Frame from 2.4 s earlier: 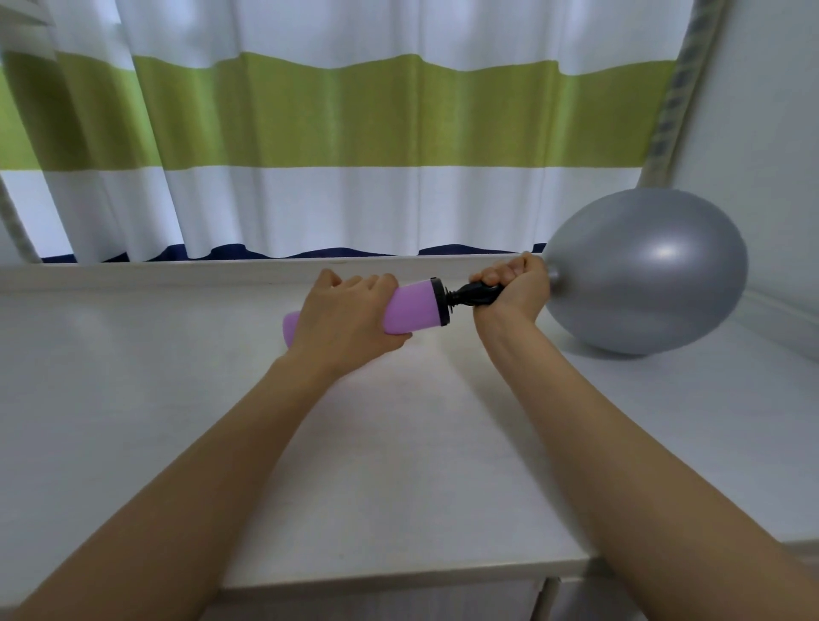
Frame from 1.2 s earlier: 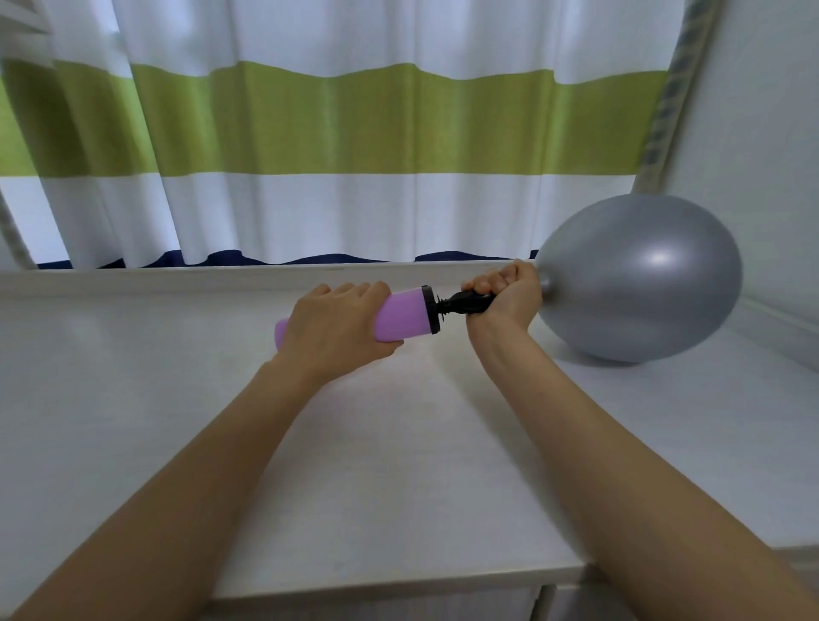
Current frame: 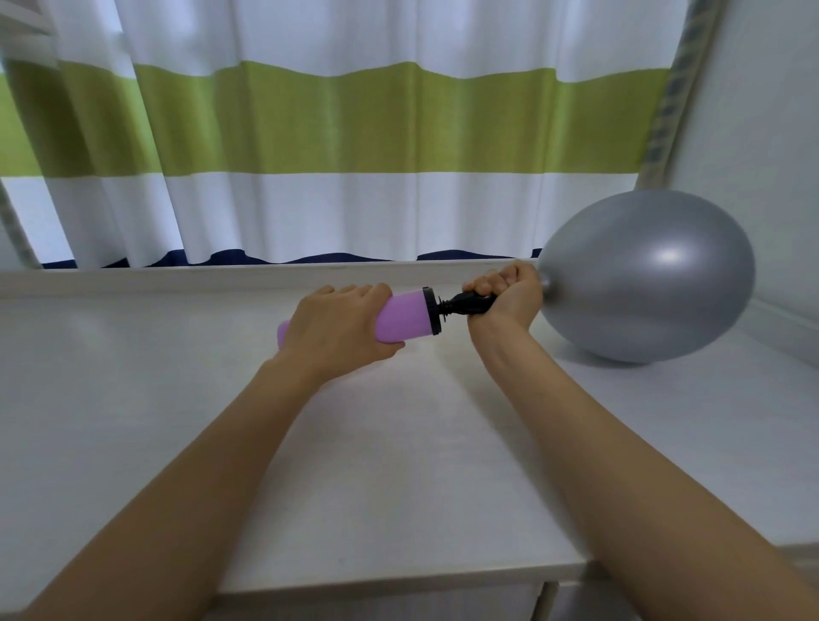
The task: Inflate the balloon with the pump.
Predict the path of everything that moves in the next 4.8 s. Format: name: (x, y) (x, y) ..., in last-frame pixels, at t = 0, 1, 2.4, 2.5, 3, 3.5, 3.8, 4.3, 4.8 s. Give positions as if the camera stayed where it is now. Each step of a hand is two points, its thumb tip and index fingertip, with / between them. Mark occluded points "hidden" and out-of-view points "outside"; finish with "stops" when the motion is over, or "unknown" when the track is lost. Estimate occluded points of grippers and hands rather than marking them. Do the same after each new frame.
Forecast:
purple hand pump: (381, 319) (385, 319) (387, 326) (385, 325) (353, 315) (357, 313) (385, 322) (323, 311) (381, 315)
silver balloon: (646, 277) (653, 275) (652, 271) (647, 272) (685, 273) (694, 276) (654, 274) (701, 277) (673, 275)
left hand: (397, 342)/(381, 308) (402, 339)/(384, 304) (410, 346)/(386, 312) (409, 346)/(385, 312) (359, 335)/(348, 304) (370, 331)/(357, 297) (405, 337)/(385, 306) (329, 331)/(321, 298) (399, 332)/(383, 298)
right hand: (500, 269)/(511, 286) (501, 274)/(511, 289) (507, 266)/(515, 287) (500, 267)/(508, 288) (530, 274)/(542, 286) (535, 274)/(543, 287) (501, 273)/(509, 291) (536, 277)/(546, 288) (510, 274)/(519, 289)

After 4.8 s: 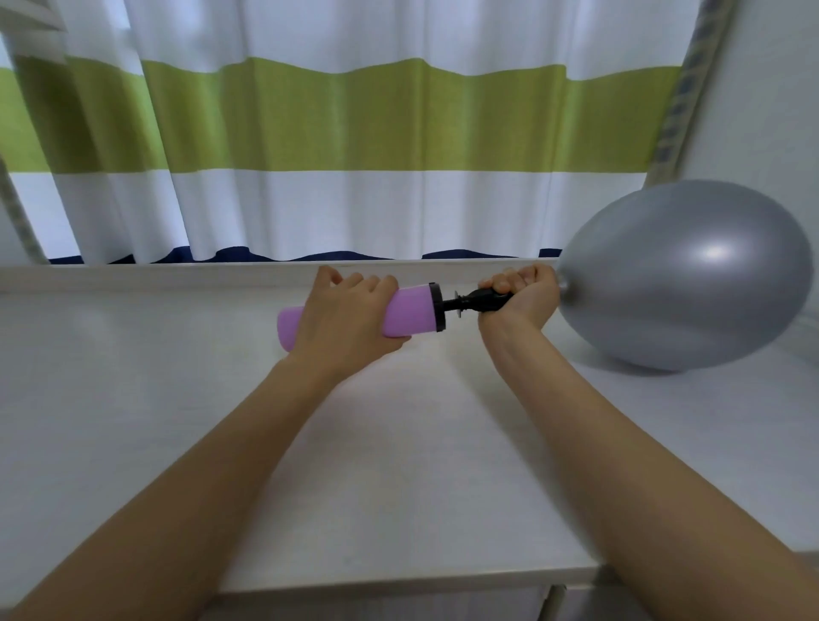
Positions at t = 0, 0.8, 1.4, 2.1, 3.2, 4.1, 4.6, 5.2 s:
purple hand pump: (386, 314) (333, 313) (397, 321) (359, 317) (343, 313) (332, 312) (376, 315) (348, 313)
silver balloon: (685, 275) (724, 275) (670, 267) (705, 273) (717, 271) (721, 270) (700, 271) (714, 270)
left hand: (404, 330)/(388, 296) (346, 329)/(335, 299) (412, 339)/(393, 309) (373, 335)/(357, 303) (357, 331)/(342, 298) (342, 333)/(335, 299) (391, 334)/(374, 299) (353, 331)/(344, 299)
right hand: (517, 273)/(527, 288) (554, 278)/(563, 289) (515, 269)/(525, 286) (536, 275)/(546, 289) (547, 278)/(558, 291) (545, 276)/(557, 288) (525, 273)/(535, 288) (539, 274)/(552, 287)

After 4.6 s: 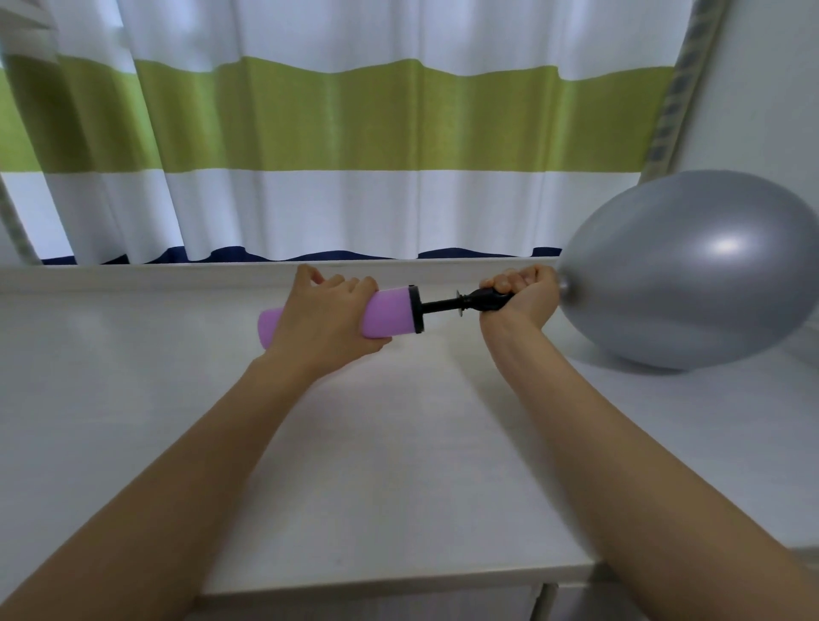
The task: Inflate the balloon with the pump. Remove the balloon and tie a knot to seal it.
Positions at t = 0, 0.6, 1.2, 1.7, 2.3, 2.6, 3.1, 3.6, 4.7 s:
purple hand pump: (370, 315) (337, 314) (373, 322) (358, 345) (307, 330) (336, 290) (356, 352) (315, 348) (315, 348)
silver balloon: (691, 270) (704, 269) (687, 269) (656, 268) (677, 269) (669, 265) (608, 253) (534, 234) (311, 164)
left hand: (386, 333)/(369, 299) (348, 331)/(339, 299) (396, 337)/(374, 302) (451, 342)/(436, 292) (391, 317)/(384, 312) (367, 286)/(365, 288) (368, 317)/(361, 331) (392, 270)/(390, 248) (381, 149)/(401, 155)
right hand: (519, 272)/(529, 287) (533, 274)/(545, 286) (512, 275)/(520, 289) (487, 287)/(492, 297) (504, 293)/(508, 292) (501, 299)/(504, 301) (471, 296)/(481, 305) (449, 286)/(480, 290) (462, 144)/(503, 170)

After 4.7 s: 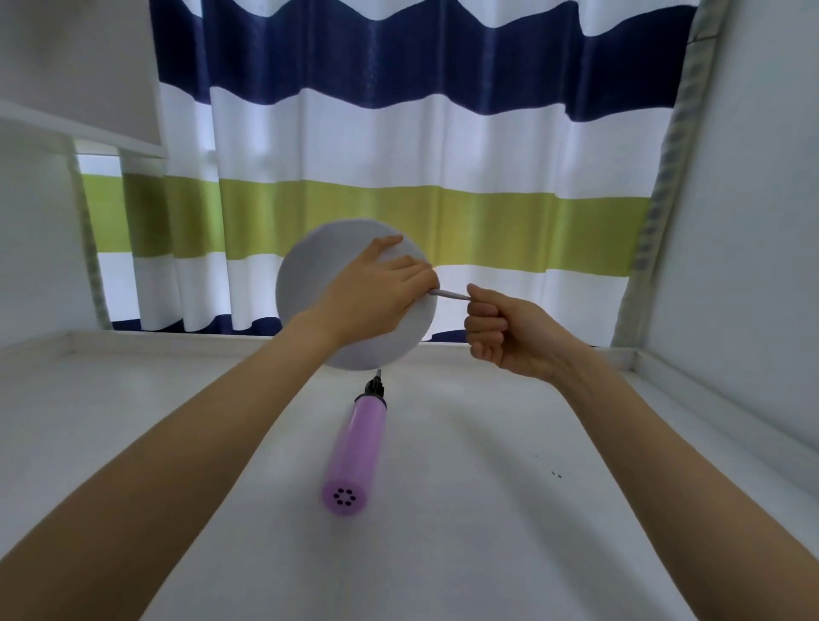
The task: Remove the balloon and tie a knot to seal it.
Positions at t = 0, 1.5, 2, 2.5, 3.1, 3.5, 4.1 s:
silver balloon: (356, 294) (514, 223) (499, 320) (482, 430) (525, 420) (471, 391) (475, 399)
right hand: (467, 285)/(496, 310) (417, 303)/(399, 311) unknown

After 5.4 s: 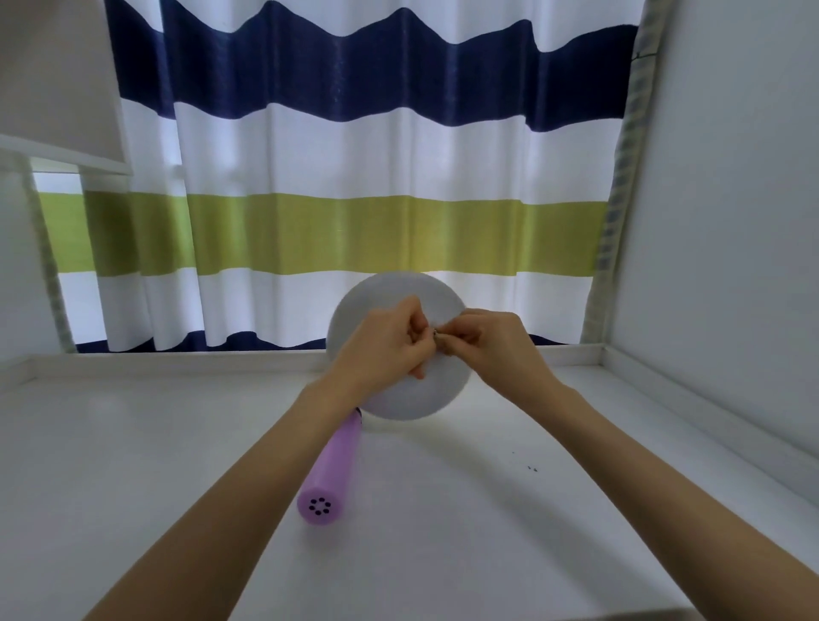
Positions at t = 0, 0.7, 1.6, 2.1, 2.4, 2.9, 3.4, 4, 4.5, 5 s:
silver balloon: (402, 346) (423, 345) (425, 352) (424, 354) (427, 355) (420, 357) (410, 359) (408, 362) (411, 367) (415, 380)
left hand: (426, 331)/(417, 336) (430, 336)/(425, 347) (421, 351)/(414, 357) (426, 356)/(423, 359) (421, 365)/(418, 367) (401, 351)/(398, 348) (375, 345)/(378, 322) (383, 356)/(382, 326) (379, 355)/(373, 322) (388, 352)/(383, 319)
right hand: (439, 338)/(433, 341) (441, 341)/(444, 343) (436, 353)/(437, 352) (435, 353)/(438, 349) (430, 357)/(435, 355) (465, 326)/(481, 322) (464, 334)/(473, 330) (464, 339)/(472, 335) (475, 339)/(481, 334) (476, 330)/(470, 341)

